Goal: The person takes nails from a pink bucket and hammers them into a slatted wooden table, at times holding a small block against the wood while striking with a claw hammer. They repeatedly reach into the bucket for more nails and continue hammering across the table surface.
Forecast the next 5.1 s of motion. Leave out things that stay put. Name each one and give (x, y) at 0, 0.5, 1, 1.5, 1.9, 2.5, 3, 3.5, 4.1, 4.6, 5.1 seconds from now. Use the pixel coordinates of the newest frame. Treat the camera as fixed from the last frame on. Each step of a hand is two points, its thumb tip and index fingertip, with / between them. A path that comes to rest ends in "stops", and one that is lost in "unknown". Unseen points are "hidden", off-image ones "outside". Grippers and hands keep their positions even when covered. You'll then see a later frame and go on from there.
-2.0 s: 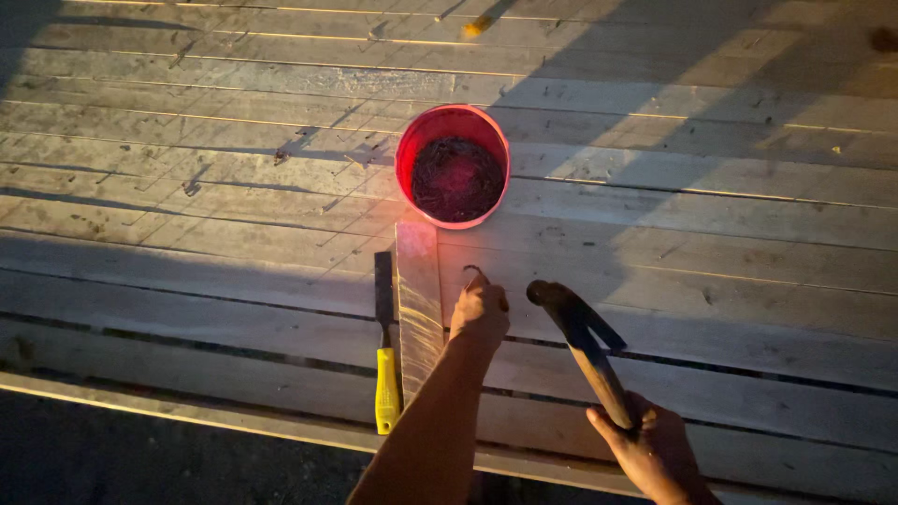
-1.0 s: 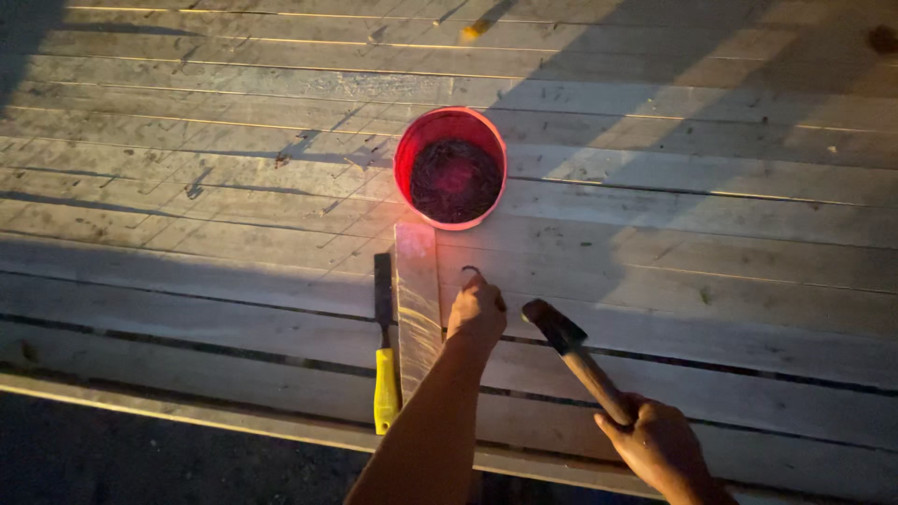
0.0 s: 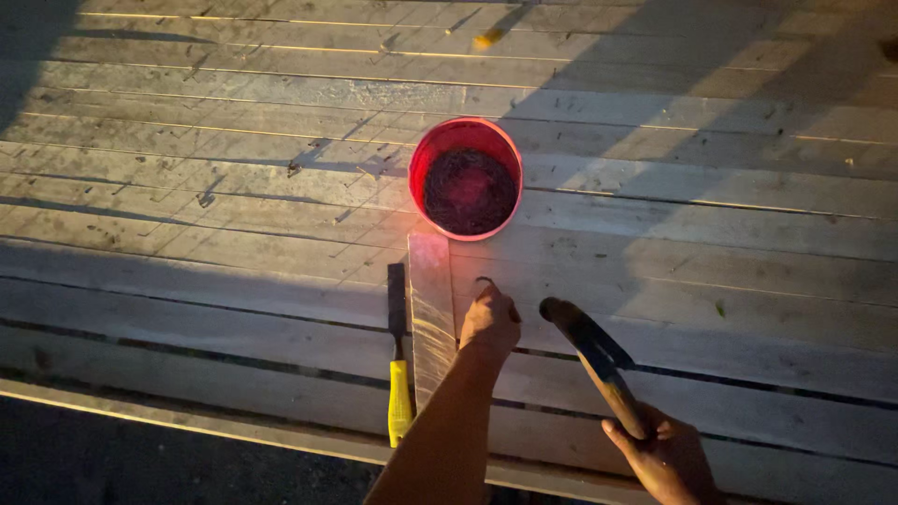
claw hammer with wooden handle: (599, 365) (591, 380) (581, 359) (598, 352) (597, 361) (601, 367) (596, 372) (596, 402) (588, 417) stops
left hand: (515, 317)/(516, 317) (514, 316)/(515, 315) (500, 243)/(500, 218) (477, 234)/(476, 234) (484, 225)/(484, 213) (485, 225)/(486, 213) (485, 234)/(483, 224) (535, 346)/(540, 336) (528, 351)/(534, 345) (531, 362)/(532, 358) (530, 363)/(530, 361)
right hand: (606, 423)/(621, 405) (602, 438)/(622, 431) (574, 414)/(596, 409) (582, 406)/(605, 415) (580, 415)/(606, 412) (583, 425)/(606, 436) (577, 436)/(603, 439) (583, 475)/(600, 473) (576, 482)/(597, 471) (579, 483)/(598, 480) (583, 480)/(597, 474)

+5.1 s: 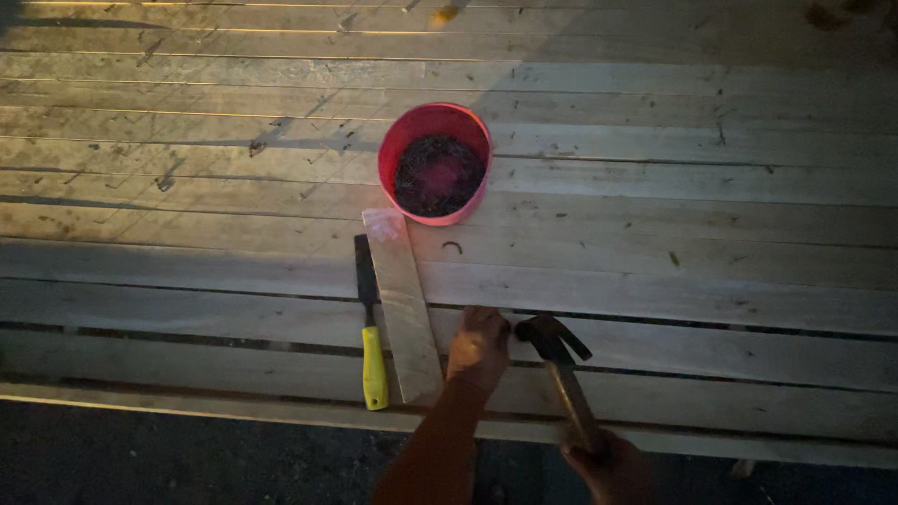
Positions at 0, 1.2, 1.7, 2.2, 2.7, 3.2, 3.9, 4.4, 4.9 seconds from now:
claw hammer with wooden handle: (565, 377) (571, 367) (570, 372) (552, 375) (553, 365) (557, 375) (565, 350) (562, 347) (555, 344)
left hand: (503, 331)/(504, 328) (491, 333)/(494, 316) (489, 336)/(495, 327) (489, 334)/(494, 332) (492, 332)/(496, 330) (484, 331)/(494, 324) (455, 238)/(451, 233) (455, 215)/(454, 203) (452, 225)/(448, 203)
right hand: (561, 440)/(575, 435) (572, 433)/(584, 428) (550, 436)/(569, 420) (557, 440)/(576, 429) (558, 430)/(578, 428) (559, 427)/(582, 420) (551, 411)/(570, 407) (550, 407)/(569, 409) (546, 401)/(565, 403)

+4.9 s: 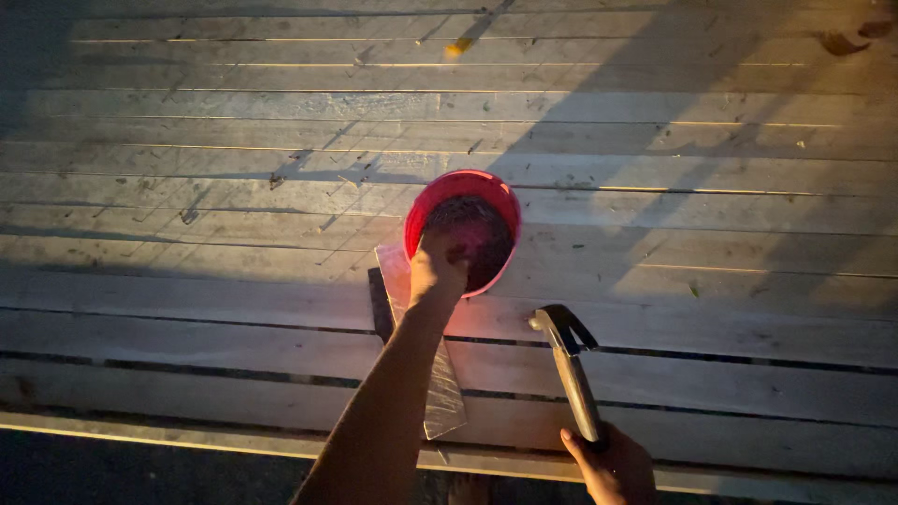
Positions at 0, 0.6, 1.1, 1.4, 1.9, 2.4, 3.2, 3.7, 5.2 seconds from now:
claw hammer with wooden handle: (571, 370) (568, 365) (568, 364) (574, 400) (581, 433) (580, 444) (582, 454) (584, 458) (598, 419)
small metal nail: hidden (485, 279) (504, 318) (502, 377) (515, 387) hidden hidden hidden hidden
left hand: (468, 253)/(463, 231) (493, 282)/(484, 268) (510, 315)/(516, 308) (509, 366)/(518, 362) (520, 409)/(523, 405) (517, 410)/(521, 406) (521, 412)/(516, 402) (521, 416)/(519, 409) (500, 384)/(502, 357)
right hand: (563, 429)/(583, 431) (562, 429)/(575, 441) (563, 427)/(576, 438) (574, 462)/(593, 471) (576, 482)/(595, 495) (582, 483)/(600, 495) (593, 483)/(610, 492) (595, 487)/(608, 495) (614, 501)/(623, 499)

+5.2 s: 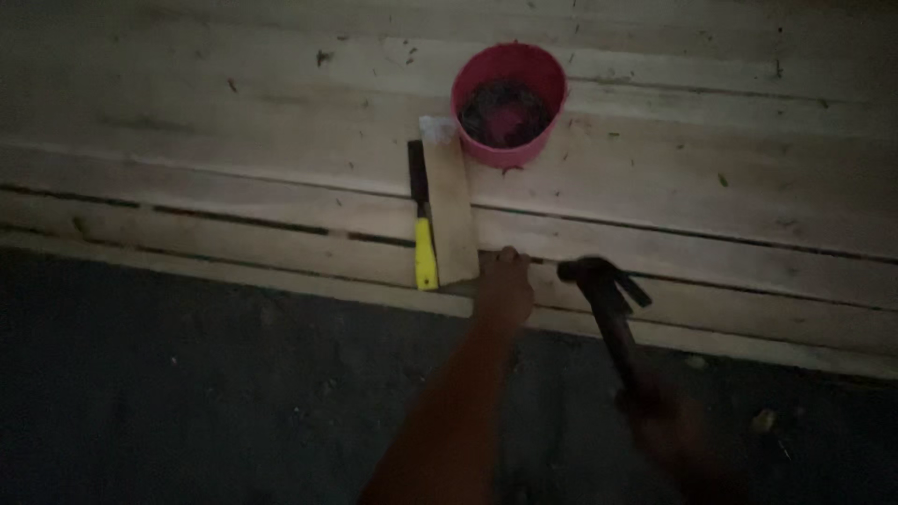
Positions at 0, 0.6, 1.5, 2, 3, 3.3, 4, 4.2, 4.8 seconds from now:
claw hammer with wooden handle: (612, 323) (618, 306) (591, 321) (595, 295) (486, 279) (541, 277) (542, 266) (538, 273) (448, 227)
flat wooden block: (449, 202) (449, 202) (449, 202) (449, 202) (449, 202) (449, 202) (455, 189) (443, 179) (344, 145)
left hand: (521, 279)/(524, 258) (523, 275)/(520, 262) (518, 278)/(517, 262) (519, 283)/(527, 268) (384, 248)/(395, 231) (480, 297)/(499, 253) (496, 281)/(506, 247) (487, 298)/(501, 256) (366, 222)/(386, 181)
right hand: (622, 394)/(629, 397) (630, 387)/(641, 387) (606, 386)/(614, 383) (594, 361)/(595, 375) (463, 343)/(471, 356) (504, 344)/(506, 366) (510, 326)/(516, 348) (506, 328)/(512, 350) (401, 293)/(414, 284)

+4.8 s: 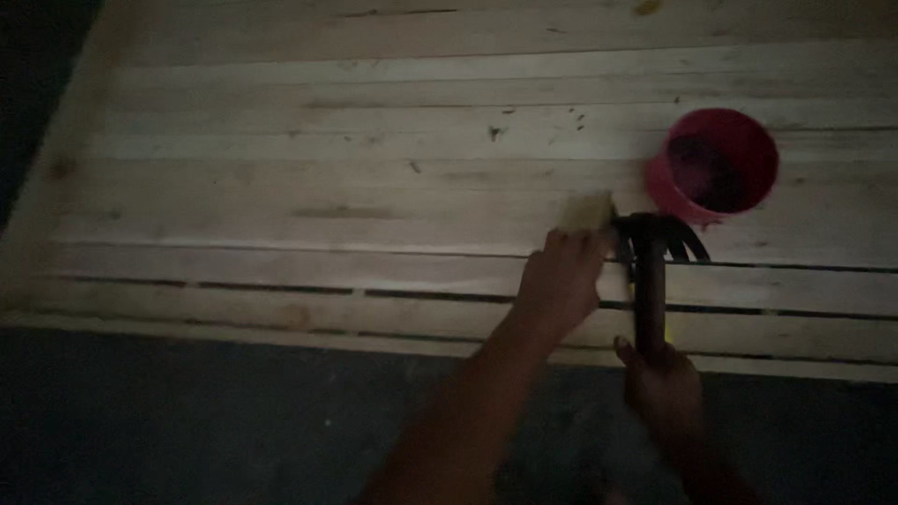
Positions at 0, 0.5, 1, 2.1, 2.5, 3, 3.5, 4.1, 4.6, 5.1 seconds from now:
claw hammer with wooden handle: (650, 283) (617, 287) (637, 310) (602, 341) (593, 338) (582, 342) (625, 325) (615, 350) (603, 366) (603, 374)
flat wooden block: (585, 224) (537, 250) (525, 282) (517, 272) (513, 277) (507, 278) (517, 280) (515, 284) (557, 252) (553, 243)
left hand: (586, 289)/(600, 249) (534, 257)/(532, 224) (527, 284)/(530, 255) (541, 287)/(522, 266) (542, 296)/(521, 273) (536, 298)/(512, 273) (535, 305)/(518, 271) (539, 299)/(518, 268) (579, 265)/(544, 228) (563, 244)/(544, 230)
right hand: (610, 350)/(617, 340) (593, 355)/(607, 375) (617, 380)/(623, 405) (603, 418)/(617, 419) (592, 417)/(607, 418) (590, 424)/(606, 416) (608, 405)/(614, 412) (607, 415)/(606, 427) (603, 429)/(605, 445) (597, 441)/(603, 453)

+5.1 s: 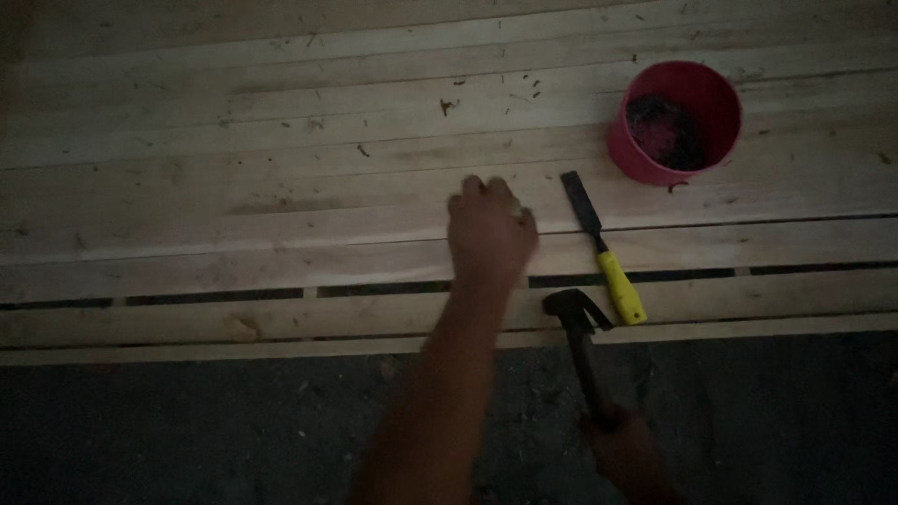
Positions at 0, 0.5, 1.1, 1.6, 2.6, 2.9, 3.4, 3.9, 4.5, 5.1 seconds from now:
claw hammer with wooden handle: (582, 351) (577, 345) (580, 342) (590, 343) (569, 337) (596, 325) (568, 339) (565, 342) (564, 345) (573, 322)
flat wooden block: (516, 219) (487, 234) (481, 243) (472, 249) (468, 252) (469, 252) (469, 255) (455, 238) (437, 211) (445, 210)
left hand: (528, 219)/(507, 206) (498, 230)/(485, 220) (493, 238)/(478, 227) (484, 240)/(468, 231) (479, 244)/(463, 235) (482, 243)/(466, 234) (483, 246)/(467, 238) (446, 187)/(427, 176) (403, 182)/(382, 179) (420, 176)/(400, 167)
right hand: (581, 420)/(588, 431) (576, 401)/(581, 415) (590, 410)/(598, 424) (595, 410)/(602, 423) (579, 405)/(584, 409) (587, 392)/(593, 393) (583, 399)/(588, 412) (581, 418)/(596, 416) (574, 414)/(583, 420) (574, 386)/(581, 398)

